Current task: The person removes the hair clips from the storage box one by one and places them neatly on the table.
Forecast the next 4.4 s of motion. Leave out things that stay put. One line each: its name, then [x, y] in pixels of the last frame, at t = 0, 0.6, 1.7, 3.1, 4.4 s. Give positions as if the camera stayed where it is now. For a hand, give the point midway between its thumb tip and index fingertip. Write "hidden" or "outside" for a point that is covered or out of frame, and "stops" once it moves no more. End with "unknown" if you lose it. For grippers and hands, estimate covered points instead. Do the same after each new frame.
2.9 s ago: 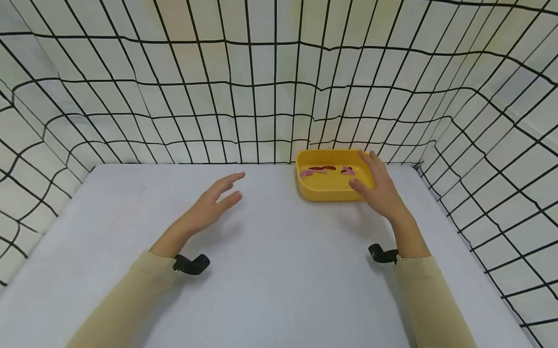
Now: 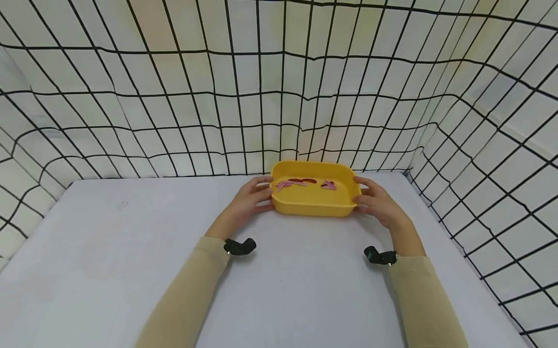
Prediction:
yellow plastic storage box: [315, 189] [308, 192] [283, 201] [249, 216] [214, 226]
left hand: [262, 185] [253, 188] [226, 201] [189, 214] [156, 221]
right hand: [342, 189] [334, 191] [311, 197] [282, 209] [250, 218]

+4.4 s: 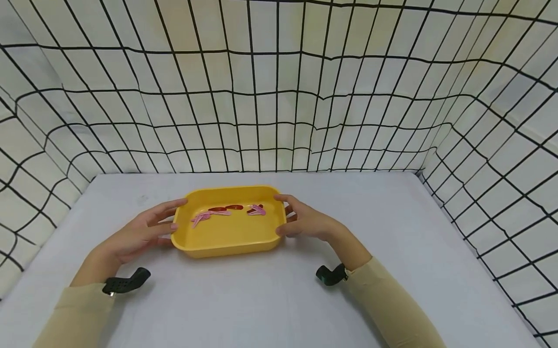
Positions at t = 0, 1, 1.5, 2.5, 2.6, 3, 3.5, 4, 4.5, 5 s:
pink hair clip: [256, 207] [256, 207] hidden hidden hidden hidden [241, 200] [288, 189] [310, 185] [323, 183]
right hand: [265, 214] [233, 187] [226, 195] [223, 218] [225, 217] [223, 212] [229, 193] [274, 175] [296, 177] [309, 174]

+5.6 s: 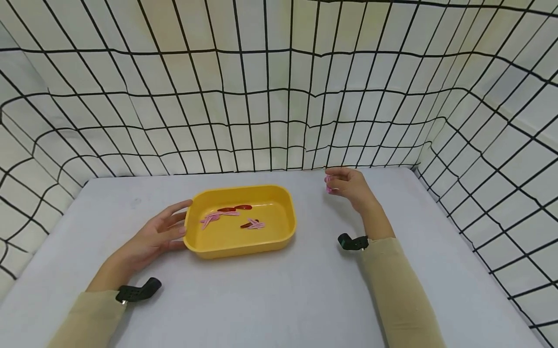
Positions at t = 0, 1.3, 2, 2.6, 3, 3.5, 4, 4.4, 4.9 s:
pink hair clip: [329, 184] [339, 201] [337, 205] stops
left hand: [180, 214] [195, 212] stops
right hand: [316, 178] [326, 197] [324, 200] [323, 196] [317, 185] [286, 189] [250, 200] [240, 200] [246, 207]

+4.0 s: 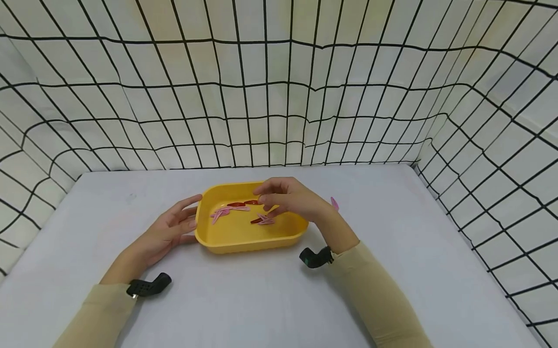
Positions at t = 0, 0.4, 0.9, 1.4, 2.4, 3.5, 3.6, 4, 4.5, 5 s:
pink hair clip: [266, 218] [266, 218] hidden hidden hidden [254, 212] [254, 208] [277, 192] [317, 184] [332, 180]
right hand: [248, 197] [237, 196] [243, 203] [246, 208] [251, 220] [242, 206] [242, 201] [265, 188] [304, 181] [318, 176]

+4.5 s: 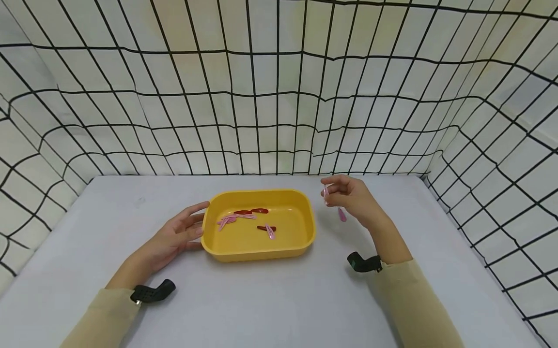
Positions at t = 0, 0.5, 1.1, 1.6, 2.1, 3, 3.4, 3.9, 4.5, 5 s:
pink hair clip: [326, 193] [341, 190] [350, 194] [353, 203] [354, 206] [349, 210] [348, 211] hidden hidden [347, 213]
right hand: [312, 190] [326, 185] [336, 189] [339, 198] [339, 203] [336, 206] [334, 202] [302, 195] [255, 190] [253, 203]

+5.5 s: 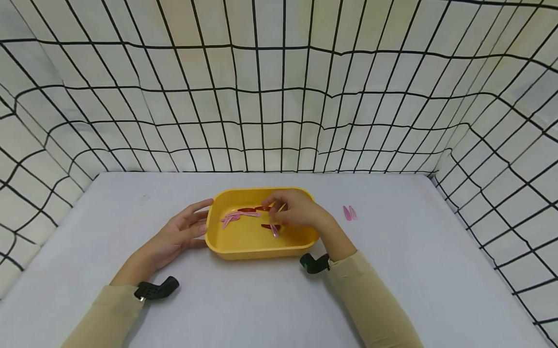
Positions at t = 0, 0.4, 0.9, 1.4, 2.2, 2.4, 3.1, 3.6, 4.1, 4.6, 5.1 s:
pink hair clip: [274, 230] [274, 230] [273, 227] [271, 228] [288, 198] [310, 195] [348, 184] [360, 190] [361, 201] [358, 208] [358, 210]
right hand: [257, 212] [257, 218] [257, 228] [257, 229] [274, 199] [293, 194] [332, 181] [345, 184] [347, 196] [345, 204] [344, 203]

